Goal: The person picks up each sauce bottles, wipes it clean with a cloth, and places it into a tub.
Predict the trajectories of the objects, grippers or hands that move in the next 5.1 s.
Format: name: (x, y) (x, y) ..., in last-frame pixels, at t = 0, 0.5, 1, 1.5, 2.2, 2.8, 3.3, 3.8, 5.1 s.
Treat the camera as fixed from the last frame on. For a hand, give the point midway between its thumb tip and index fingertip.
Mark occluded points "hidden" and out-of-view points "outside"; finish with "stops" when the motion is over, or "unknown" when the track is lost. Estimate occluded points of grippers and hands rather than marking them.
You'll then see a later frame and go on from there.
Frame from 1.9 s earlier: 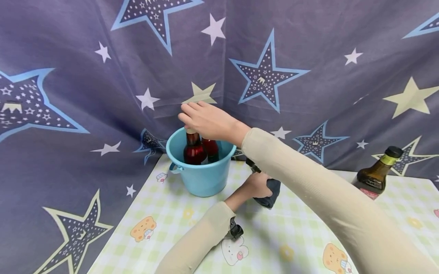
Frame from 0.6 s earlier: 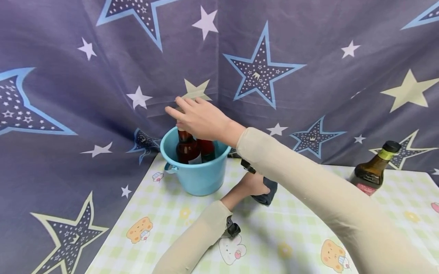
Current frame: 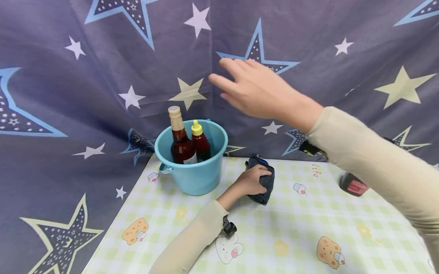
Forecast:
dark square sauce bottle with black cap: (355, 183) (355, 183) (355, 183) (355, 183) (369, 169) (373, 171) (373, 171) (370, 172) (295, 158)
right hand: (212, 87) (294, 104) (351, 120) (373, 139) (373, 144) (373, 145) (372, 143) (360, 142) (290, 141)

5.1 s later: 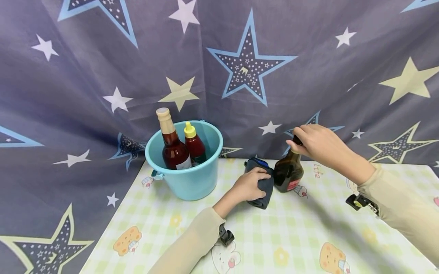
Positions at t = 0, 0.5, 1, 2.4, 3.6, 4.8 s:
dark square sauce bottle with black cap: (289, 168) (285, 169) (279, 171) (276, 170) (277, 170) (283, 177)
dark gray folded cloth: (262, 183) (258, 182) hidden (254, 178) (252, 165) (267, 160)
right hand: (288, 142) (280, 143) (274, 144) stops

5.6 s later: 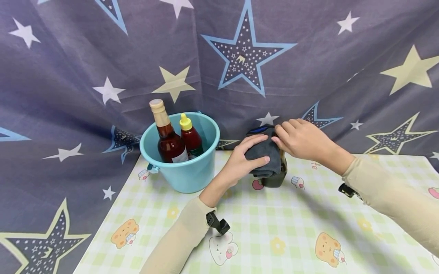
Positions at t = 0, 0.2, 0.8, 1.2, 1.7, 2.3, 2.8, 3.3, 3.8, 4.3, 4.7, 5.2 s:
dark gray folded cloth: (264, 153) (264, 153) (264, 155) (262, 157) hidden hidden (261, 158) (259, 161) (255, 163) (252, 169) (251, 172) (251, 174)

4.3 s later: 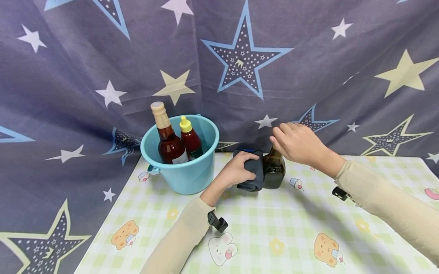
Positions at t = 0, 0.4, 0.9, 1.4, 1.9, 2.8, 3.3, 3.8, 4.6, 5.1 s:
dark gray folded cloth: (251, 170) (250, 174) (250, 175) (250, 175) (250, 175) (248, 167) (251, 158) (257, 154) (263, 158) (263, 158)
left hand: (252, 167) (250, 170) (250, 172) (250, 173) (250, 173) (248, 164) (251, 155) (257, 150) (262, 150) (263, 152)

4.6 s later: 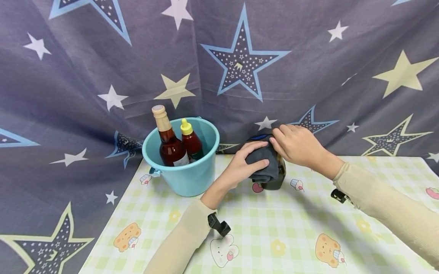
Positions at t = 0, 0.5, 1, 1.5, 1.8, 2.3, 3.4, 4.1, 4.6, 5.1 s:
dark gray folded cloth: (263, 159) (263, 159) (260, 160) (259, 155) (262, 156) (258, 161) (252, 167) (251, 167) (250, 169) (250, 172)
left hand: (262, 152) (263, 153) (262, 155) (259, 151) (261, 151) (260, 158) (254, 162) (253, 162) (252, 164) (252, 167)

